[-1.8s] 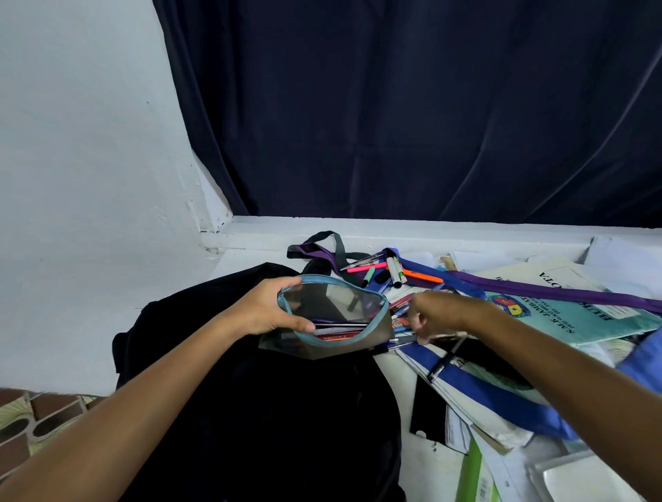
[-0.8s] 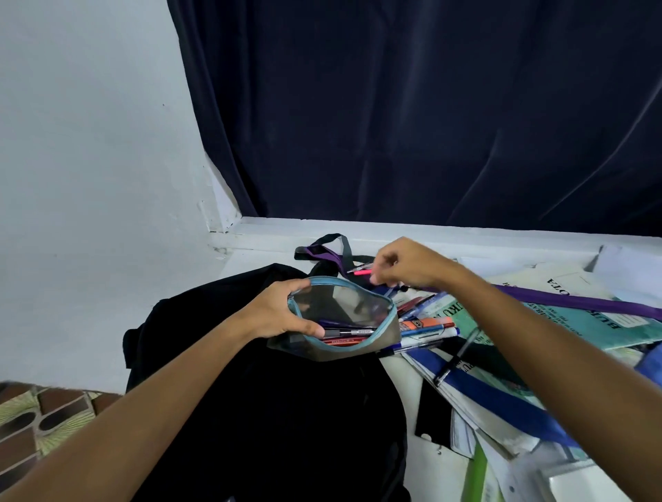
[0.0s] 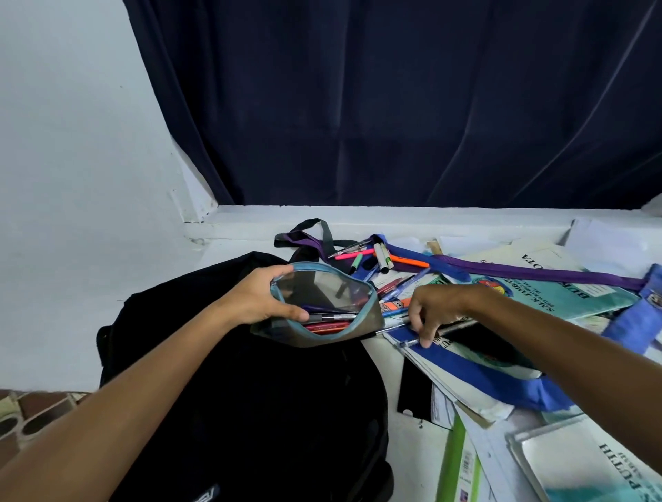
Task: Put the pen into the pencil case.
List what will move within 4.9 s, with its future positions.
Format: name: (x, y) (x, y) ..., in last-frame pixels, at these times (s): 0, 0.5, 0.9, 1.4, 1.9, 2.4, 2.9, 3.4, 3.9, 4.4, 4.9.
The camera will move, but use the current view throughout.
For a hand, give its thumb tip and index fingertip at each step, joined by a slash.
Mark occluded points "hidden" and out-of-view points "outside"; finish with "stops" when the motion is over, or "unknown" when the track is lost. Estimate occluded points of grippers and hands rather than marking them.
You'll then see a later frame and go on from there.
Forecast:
mesh pencil case with light blue zipper: (323, 305) (322, 304) (322, 304) (320, 304) (309, 310) (303, 317) (304, 316) (303, 316) (313, 315) stops
silver pen with grey grip: (331, 317) (331, 316) (330, 317) (330, 317) (318, 324) (304, 333) (310, 335) hidden hidden hidden hidden
clear pen with black cap: (439, 332) (368, 227) (325, 306) (322, 303) (304, 319) (298, 323) (300, 321) (292, 321) (303, 320) (306, 320) (301, 321)
slim dark ballpoint pen: (389, 329) (389, 329) (389, 329) (389, 329) (385, 331) (366, 255) (292, 282) (313, 320) (325, 321) (326, 323) (319, 331)
whiteboard marker with blue cap: (394, 321) (394, 321) (394, 321) (394, 321) (394, 321) (394, 321) (394, 321) (394, 321) (392, 320) (382, 254) (311, 311)
left hand: (309, 324)/(297, 270) (311, 322)/(295, 270) (309, 320)/(291, 270) (301, 320)/(296, 271) (284, 338)/(281, 276) (280, 350)/(274, 282) (280, 345)/(272, 282) (275, 340)/(285, 288) (290, 337)/(298, 286) (291, 337)/(303, 285) (298, 337)/(289, 278)
right hand: (423, 348)/(423, 339) (368, 212)/(368, 212) (318, 287)/(326, 286) (404, 331)/(401, 319) (400, 332)/(400, 330) (370, 266)/(369, 265) (303, 289)/(302, 286) (355, 260)/(356, 265) (400, 323)/(401, 315) (384, 258)/(389, 258) (326, 316)/(333, 307)

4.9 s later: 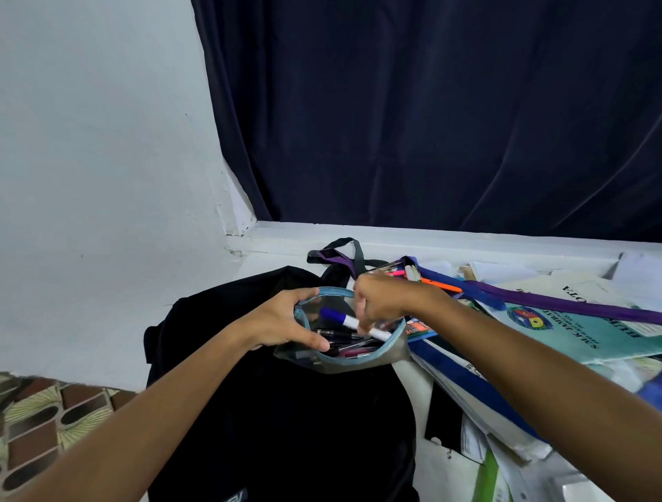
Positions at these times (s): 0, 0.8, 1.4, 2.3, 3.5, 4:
slim dark ballpoint pen: (354, 346) (371, 332) (373, 331) hidden hidden hidden
whiteboard marker with blue cap: (356, 324) (362, 341) (361, 340) (360, 350) stops
blue pencil with red end: (421, 336) (419, 340) (381, 249) (361, 343) stops
green pencil: hidden hidden hidden hidden (413, 284) (354, 305)
left hand: (330, 351)/(322, 294) (333, 345)/(341, 299) (329, 347)/(341, 300) (329, 345)/(338, 300) (331, 347)/(336, 300) (335, 351)/(333, 302)
right hand: (357, 333)/(364, 324) (426, 344)/(426, 342) (380, 242)/(377, 240) (424, 320)/(421, 323) (414, 287)/(413, 292) (356, 306)/(361, 311)

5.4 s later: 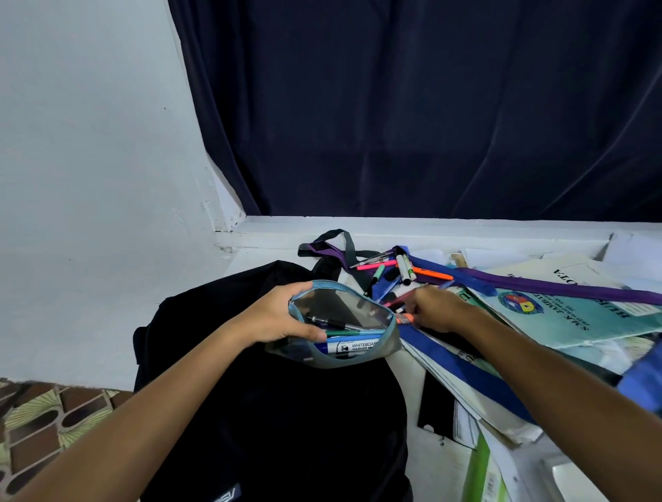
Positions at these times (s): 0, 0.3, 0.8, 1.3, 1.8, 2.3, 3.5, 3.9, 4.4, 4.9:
mesh pencil case with light blue zipper: (338, 324) (338, 324) (338, 324) (375, 323) (417, 333) stops
clear pen with black cap: (334, 323) (335, 322) (334, 321) (370, 318) (409, 331) (407, 330) (409, 330) (408, 328) (405, 329) hidden
blue pencil with red end: (354, 337) (353, 337) (353, 337) (381, 334) (422, 348) (421, 345) hidden hidden hidden hidden
green pencil: (352, 332) (351, 331) (353, 332) (378, 328) (422, 343) stops
chunky orange highlighter: (410, 318) (367, 260) (346, 346) (380, 338) (434, 347) (430, 339) (428, 343) (427, 340) (427, 343) (428, 346)
lavender-blue marker pen: (418, 299) (418, 299) hidden hidden hidden hidden (432, 332) stops
clear pen with black grip: hidden hidden hidden hidden hidden hidden hidden (403, 296) (408, 270) (417, 331)
left hand: (325, 338)/(329, 293) (325, 337)/(328, 294) (319, 337)/(323, 295) (356, 325)/(349, 289) (394, 343)/(398, 303) (391, 338)/(397, 302) (395, 345)/(389, 298) (389, 344)/(397, 300) (399, 346)/(384, 295) (395, 348)/(383, 297)
right hand: (414, 319)/(413, 318) (368, 258)/(367, 253) (359, 318)/(361, 316) (417, 322)/(408, 315) (447, 290)/(444, 297) (424, 299)/(419, 298) (413, 301)/(405, 294) (414, 299)/(414, 302) (411, 271)/(405, 263) (419, 296)/(408, 293)

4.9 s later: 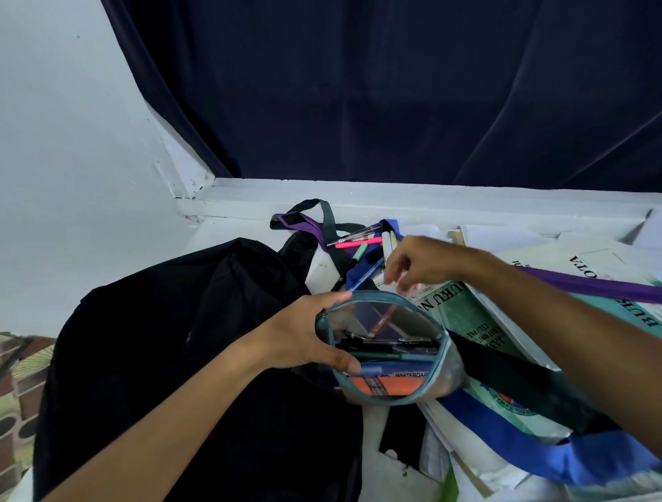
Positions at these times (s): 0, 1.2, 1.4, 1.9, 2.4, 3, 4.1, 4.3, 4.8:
pinkish-red pen: (384, 320) (394, 374) stops
blue ballpoint pen: (366, 275) (366, 275) (364, 277) (366, 258) (389, 322) (388, 347) (387, 347) (372, 348) hidden
white pen with green grip: (394, 241) (394, 241) (394, 241) (394, 241) (394, 241) (394, 241) (376, 277) (376, 328) (377, 337)
left hand: (356, 367)/(353, 294) (360, 369)/(353, 291) (361, 370)/(351, 292) (361, 369)/(356, 297) (354, 367)/(359, 308) (351, 369)/(359, 296) (359, 371)/(354, 296) stops
right hand: (400, 290)/(386, 287) (392, 251)/(382, 253) (381, 271)/(366, 271) (349, 249)/(347, 247) (356, 312)/(359, 305) (410, 244)/(411, 250) (393, 310)/(400, 315) (405, 351)/(421, 345) (357, 341)/(371, 340)

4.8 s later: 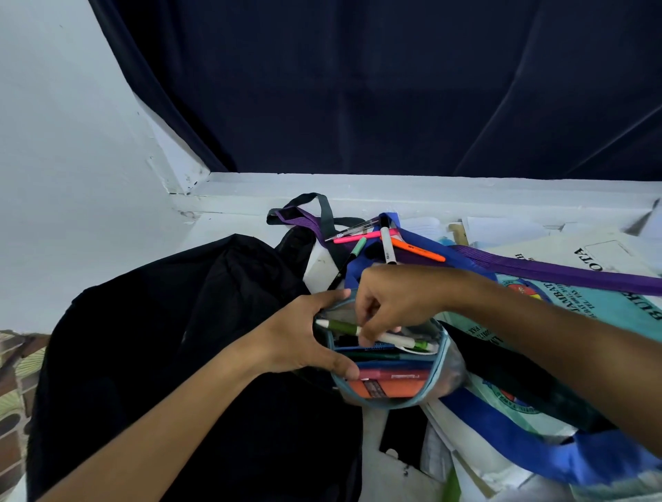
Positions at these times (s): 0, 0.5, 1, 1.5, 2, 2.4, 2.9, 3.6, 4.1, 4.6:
white pen with green grip: (376, 335) (386, 344) (388, 346) (382, 343) stops
white marker with black cap: (387, 243) (387, 243) (385, 245) (373, 274) (380, 357) (384, 364) (380, 352) (394, 352) stops
small black eraser-like block: (373, 250) (373, 250) (373, 250) (373, 250) (373, 250) (373, 250) (372, 251) (374, 363) stops
slim orange highlighter: (418, 250) (418, 250) (418, 250) (418, 250) (418, 250) (418, 250) hidden hidden (402, 246) (376, 300)
left hand: (360, 374)/(350, 294) (353, 376)/(351, 289) (358, 349)/(365, 294) (340, 358)/(357, 296) (331, 365)/(350, 295) (335, 364)/(354, 296) (339, 358)/(362, 297) (343, 365)/(352, 294) (339, 361)/(357, 296) (347, 367)/(352, 295)
right hand: (355, 340)/(370, 338) (383, 258)/(384, 260) (376, 254)/(395, 250) (388, 302)/(379, 292) (409, 354)/(415, 337) (408, 242)/(397, 245) (375, 255)/(362, 248) (362, 295)/(364, 297) (412, 249)/(415, 246) (376, 313)/(383, 312)

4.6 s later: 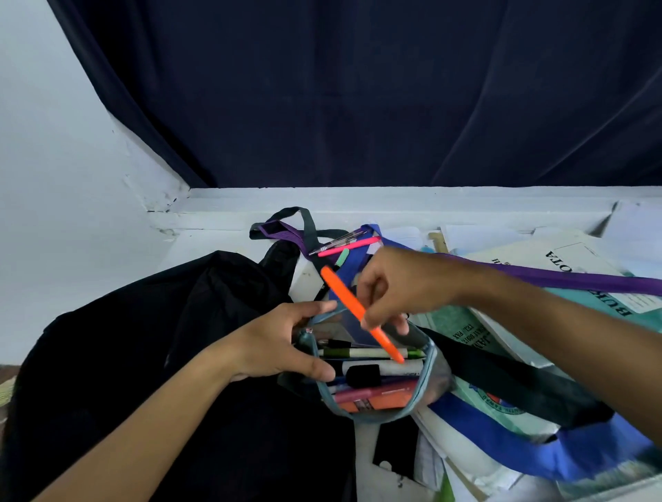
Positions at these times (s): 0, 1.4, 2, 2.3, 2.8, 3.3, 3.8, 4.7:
chunky orange highlighter: (376, 403) (379, 402) (377, 402) (376, 403) (378, 404) (379, 402) (377, 403) (394, 402)
white marker with black cap: (383, 367) (396, 372) (394, 371) (396, 373) (398, 374) (396, 373) (397, 373) hidden
slim orange highlighter: (363, 315) (373, 357) (373, 357) (374, 357) (374, 358) (374, 356) (374, 355) (394, 359)
black highlighter with mint green cap: (338, 264) (330, 280) (352, 278) (358, 332) (373, 346) (373, 347) (373, 346) (400, 348)
slim pink highlighter: (349, 246) (349, 246) (349, 246) (349, 246) (349, 246) (340, 254) (349, 267) (370, 355)
left hand: (337, 381)/(339, 307) (327, 378)/(340, 307) (333, 380)/(338, 303) (330, 381)/(338, 307) (333, 382)/(338, 301) (328, 379)/(339, 309) (337, 380)/(339, 301) (318, 379)/(334, 311)
right hand: (364, 325)/(370, 324) (349, 267)/(339, 269) (355, 291)/(360, 289) (384, 329)/(395, 315) (366, 257)/(362, 262) (354, 255)/(352, 258) (342, 289)/(348, 282) (327, 359)/(341, 358)

